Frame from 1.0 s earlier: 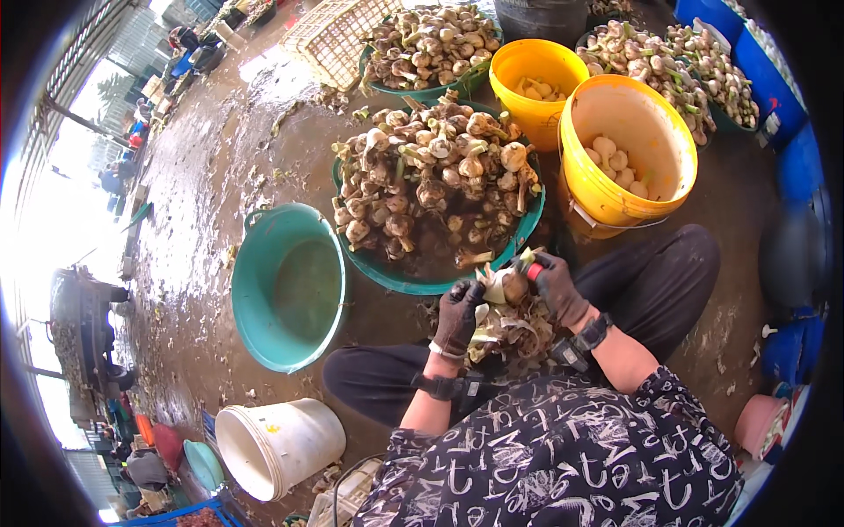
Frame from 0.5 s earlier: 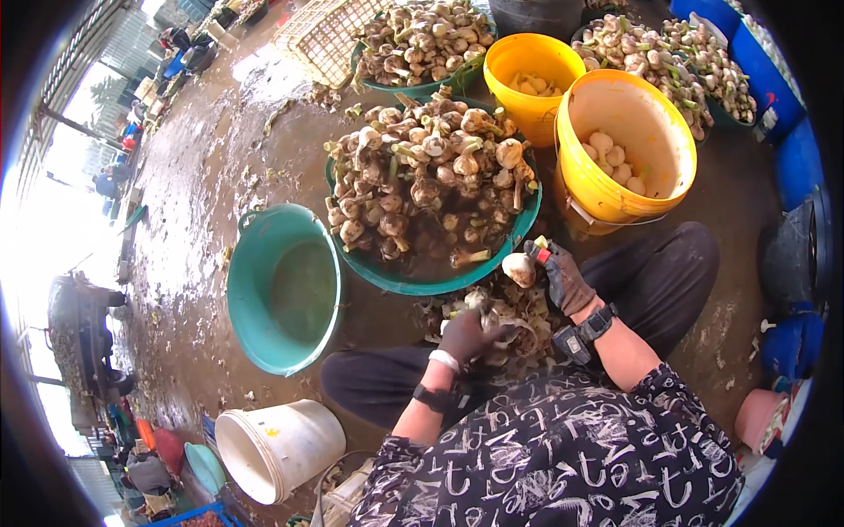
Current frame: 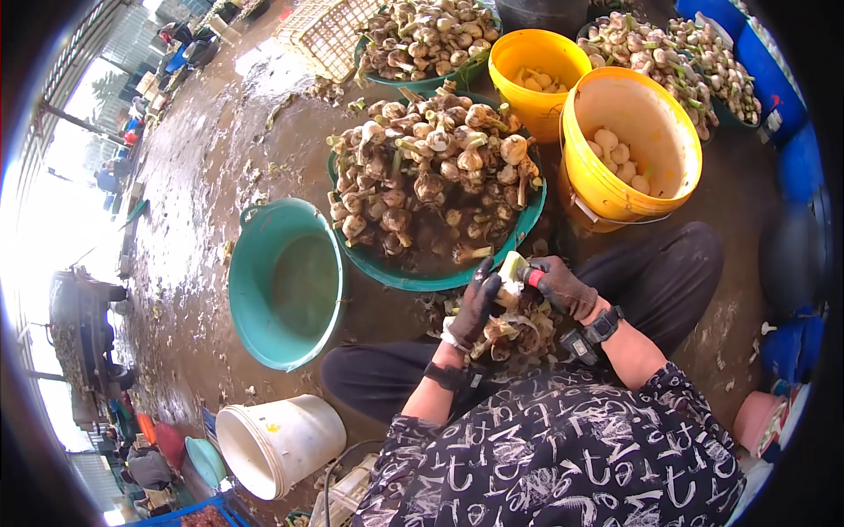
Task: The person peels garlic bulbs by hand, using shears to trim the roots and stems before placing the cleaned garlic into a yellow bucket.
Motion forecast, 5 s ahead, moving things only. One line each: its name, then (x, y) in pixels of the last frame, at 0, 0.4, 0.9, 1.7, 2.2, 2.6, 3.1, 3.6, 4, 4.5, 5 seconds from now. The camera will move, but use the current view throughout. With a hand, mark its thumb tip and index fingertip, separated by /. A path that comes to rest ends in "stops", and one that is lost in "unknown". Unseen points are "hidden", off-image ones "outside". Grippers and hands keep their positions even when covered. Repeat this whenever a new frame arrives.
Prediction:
garlic bulb with short stem: (509, 289) (507, 295) (504, 293) (527, 282) (536, 248) (649, 136) (635, 165) stops
garlic bulb with pale green stem: (464, 253) (464, 253) (464, 253) (464, 253) (464, 253) (462, 255) (500, 274) (525, 276) (519, 288) (511, 285) (508, 278)
red-handled shears: (531, 275) (539, 269) (527, 283) (538, 267) (566, 225) (563, 227) (522, 268) (544, 262) (530, 269) (546, 271) (540, 268)
left hand: (507, 283)/(496, 261) (517, 301)/(512, 281) (508, 288)/(510, 279) (518, 291)/(512, 280) (499, 343)/(487, 320) (479, 255)/(466, 237) (511, 285)/(496, 253) (529, 290)/(505, 252) (515, 292)/(513, 281) (484, 285)/(488, 274) (515, 294)/(491, 260)
right hand: (520, 271)/(516, 278) (523, 267)/(510, 257) (514, 278)/(507, 272) (524, 262)/(520, 258) (564, 212)/(549, 214) (555, 211)/(532, 230) (513, 256)/(516, 269) (526, 279)/(513, 265) (522, 275)/(511, 274) (526, 279)/(505, 264) (527, 265)/(510, 265)

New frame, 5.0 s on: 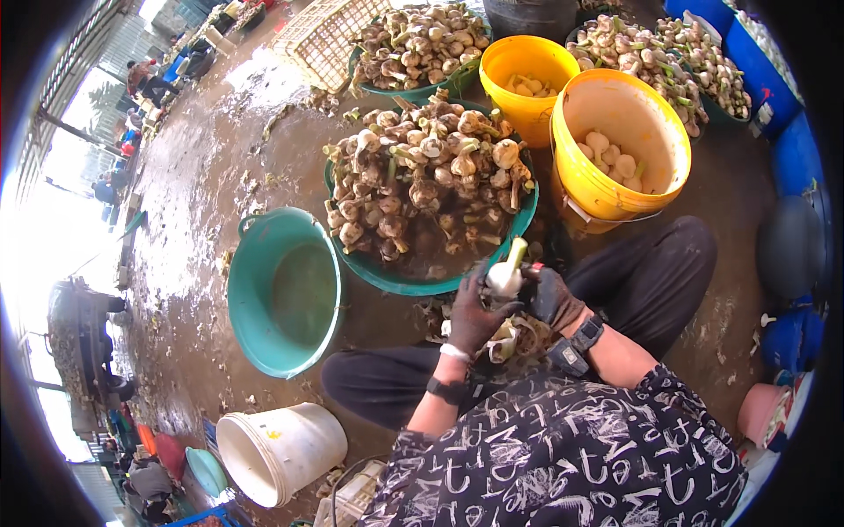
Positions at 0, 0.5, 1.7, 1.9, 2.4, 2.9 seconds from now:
garlic bulb with pale green stem: (504, 278) (501, 301) (520, 267) (512, 276) (523, 271) (516, 278)
red-handled shears: (535, 269) (526, 282) (541, 257) (533, 269) (545, 251) (543, 256)
left hand: (511, 294)/(487, 261) (509, 309)/(503, 284) (528, 323)/(520, 295) (502, 287)/(499, 272) (468, 319)/(472, 319) (522, 297)/(511, 270)
right hand: (522, 266)/(506, 266) (514, 275)/(510, 284) (531, 249)/(515, 254) (520, 265)/(506, 274) (532, 246)/(520, 256) (517, 290)/(511, 263)

